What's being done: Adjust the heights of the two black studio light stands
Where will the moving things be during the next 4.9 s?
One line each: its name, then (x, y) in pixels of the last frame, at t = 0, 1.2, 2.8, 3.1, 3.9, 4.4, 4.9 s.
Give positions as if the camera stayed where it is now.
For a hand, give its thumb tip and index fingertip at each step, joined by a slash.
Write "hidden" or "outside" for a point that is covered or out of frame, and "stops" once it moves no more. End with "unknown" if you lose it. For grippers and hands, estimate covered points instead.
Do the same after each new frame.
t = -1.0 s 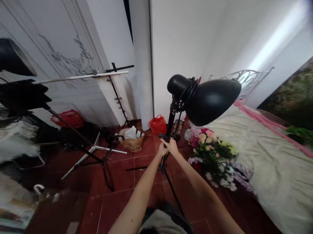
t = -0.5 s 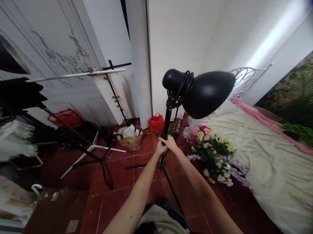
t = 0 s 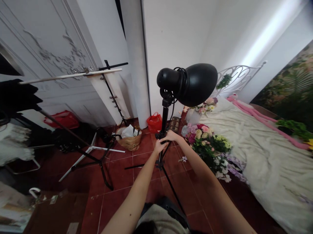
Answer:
right hand: (160, 141)/(160, 137) (168, 137)/(168, 141) (170, 142)/(168, 140) (169, 138)/(169, 143) unknown

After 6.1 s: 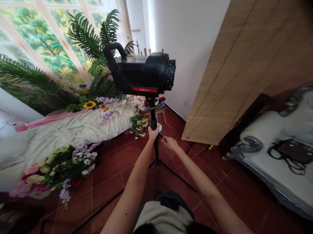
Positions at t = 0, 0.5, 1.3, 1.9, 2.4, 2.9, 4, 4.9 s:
black light stand with ZHEYU studio light: (154, 120) (154, 120) (154, 119) (152, 102) (153, 101) (154, 105) stops
right hand: (161, 141)/(163, 141) (159, 136)/(161, 136) (150, 128)/(154, 123) (147, 110)/(150, 107) (145, 108)/(149, 104) (157, 129)/(159, 124) (160, 137)/(162, 139) (160, 136)/(161, 138)

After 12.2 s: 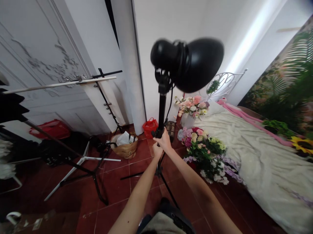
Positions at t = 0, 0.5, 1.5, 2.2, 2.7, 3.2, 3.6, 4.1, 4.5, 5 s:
black light stand with dome reflector lamp: (161, 124) (162, 112) (161, 112) (162, 112) (161, 111) (161, 112) (160, 112) (161, 112) (163, 110) (164, 108)
left hand: (164, 143)/(163, 144) (164, 143)/(163, 145) (164, 142)/(163, 146) (164, 143)/(163, 145) (164, 143)/(163, 145) (164, 143)/(163, 145) (164, 143)/(163, 146) (165, 142)/(163, 145) (163, 149)/(161, 146) outside
right hand: (155, 136)/(159, 128) (153, 125)/(159, 117) (165, 152)/(165, 144) (165, 142)/(164, 137) (168, 152)/(165, 144) (166, 149)/(164, 143) (167, 147)/(167, 147) (164, 141)/(165, 144) (176, 178)/(174, 182) unknown

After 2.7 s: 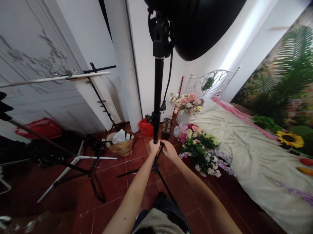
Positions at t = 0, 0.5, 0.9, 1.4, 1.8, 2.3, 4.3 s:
left hand: (160, 140)/(159, 142) (160, 140)/(159, 143) (160, 140)/(159, 143) (161, 140)/(160, 143) (160, 146)/(157, 144) outside unknown
right hand: (165, 149)/(161, 141) (162, 146)/(160, 140) (163, 144)/(163, 144) (160, 139)/(161, 141) (172, 174)/(170, 178) unknown

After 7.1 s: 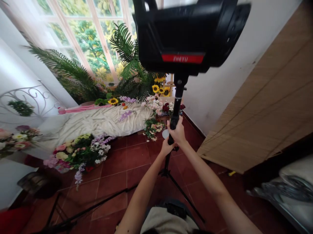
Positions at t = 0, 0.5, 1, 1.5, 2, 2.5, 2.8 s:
black light stand with ZHEYU studio light: (175, 117) (173, 130) stops
right hand: (168, 124)/(175, 116) (168, 136)/(173, 131) (167, 138)/(171, 133) (179, 150)/(180, 146) (178, 151)/(178, 151) (179, 149)/(176, 152) (177, 149)/(178, 150)

